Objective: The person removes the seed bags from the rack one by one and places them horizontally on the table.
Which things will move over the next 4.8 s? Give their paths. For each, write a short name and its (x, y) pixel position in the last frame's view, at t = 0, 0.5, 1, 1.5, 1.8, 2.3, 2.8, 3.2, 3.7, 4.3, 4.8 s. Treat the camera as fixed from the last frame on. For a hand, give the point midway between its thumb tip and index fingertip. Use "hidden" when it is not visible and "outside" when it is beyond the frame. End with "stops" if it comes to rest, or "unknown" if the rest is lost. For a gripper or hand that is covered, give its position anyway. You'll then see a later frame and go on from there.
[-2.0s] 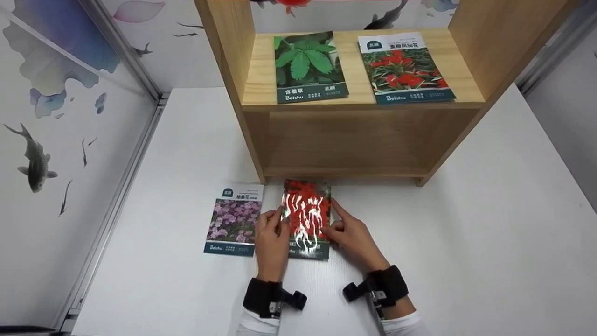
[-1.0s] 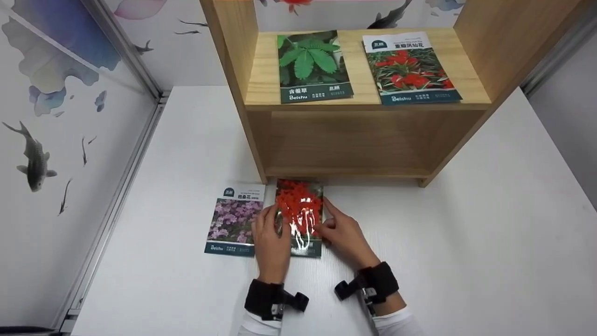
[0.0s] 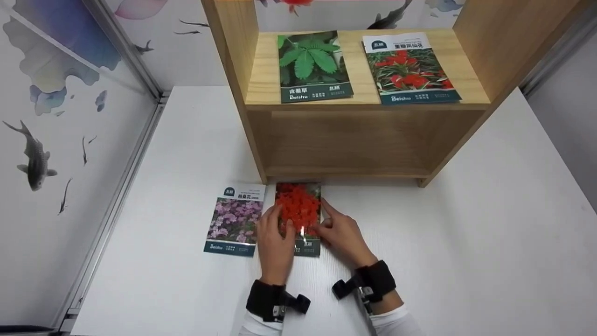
left hand: (290, 213) (291, 214) (292, 215) (292, 214) (292, 214) (292, 212) (299, 210) (309, 206) (324, 198) (352, 173) (376, 134)
right hand: (320, 211) (317, 214) (318, 215) (317, 215) (317, 214) (324, 211) (343, 212) (363, 208) (390, 202) (433, 178) (472, 142)

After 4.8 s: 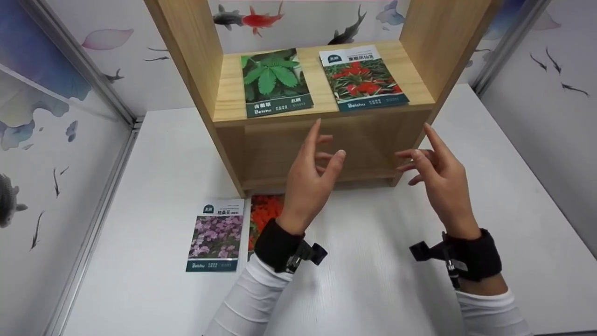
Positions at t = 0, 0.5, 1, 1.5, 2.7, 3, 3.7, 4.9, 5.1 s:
red balsam seed packet with white header: (362, 77) (362, 77) (362, 77) (362, 77) (358, 78) (360, 79) (362, 88) (370, 115) (371, 121)
left hand: (336, 139) (339, 118) (339, 105) (337, 97) (337, 93) (337, 95) (338, 101) (345, 124) (346, 130)
right hand: (421, 139) (425, 112) (422, 98) (410, 90) (394, 89) (394, 92) (395, 97) (408, 127) (410, 133)

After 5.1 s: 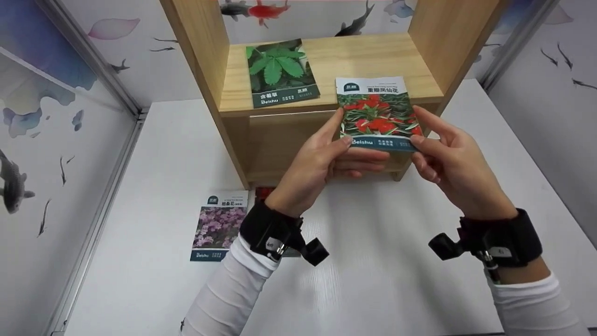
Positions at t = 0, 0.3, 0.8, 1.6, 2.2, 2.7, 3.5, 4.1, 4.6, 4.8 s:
red balsam seed packet with white header: (378, 113) (378, 120) (381, 131) (373, 142) (371, 150) (362, 160) (348, 173) (341, 189) (335, 203) (335, 206)
left hand: (354, 121) (355, 129) (356, 140) (348, 156) (345, 165) (337, 175) (324, 190) (320, 206) (315, 220) (316, 223)
right hand: (417, 125) (419, 132) (423, 146) (418, 157) (414, 166) (403, 174) (382, 190) (370, 203) (364, 215) (362, 218)

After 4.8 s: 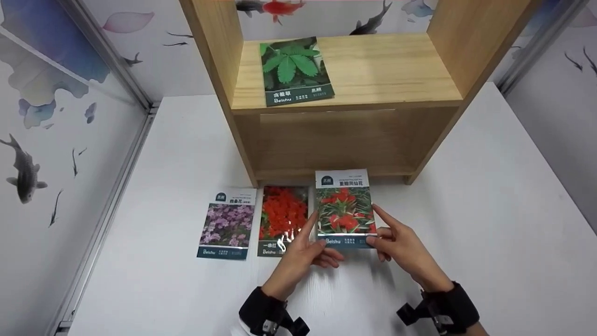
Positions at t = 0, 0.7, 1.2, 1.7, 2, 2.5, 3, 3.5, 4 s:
red balsam seed packet with white header: (345, 208) (345, 216) (344, 218) stops
right hand: (372, 222) (370, 228) (371, 231) (372, 234) (370, 234) (369, 234) (368, 233) (367, 228) (369, 225)

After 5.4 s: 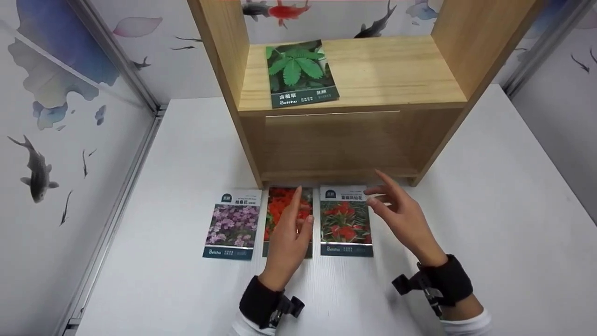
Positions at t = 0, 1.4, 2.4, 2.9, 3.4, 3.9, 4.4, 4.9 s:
left hand: (311, 204) (290, 128) (277, 104) (274, 92) (274, 90) (271, 90) (275, 92) (278, 96)
right hand: (375, 188) (370, 119) (357, 94) (345, 90) (332, 86) (328, 88) (331, 90) (333, 94)

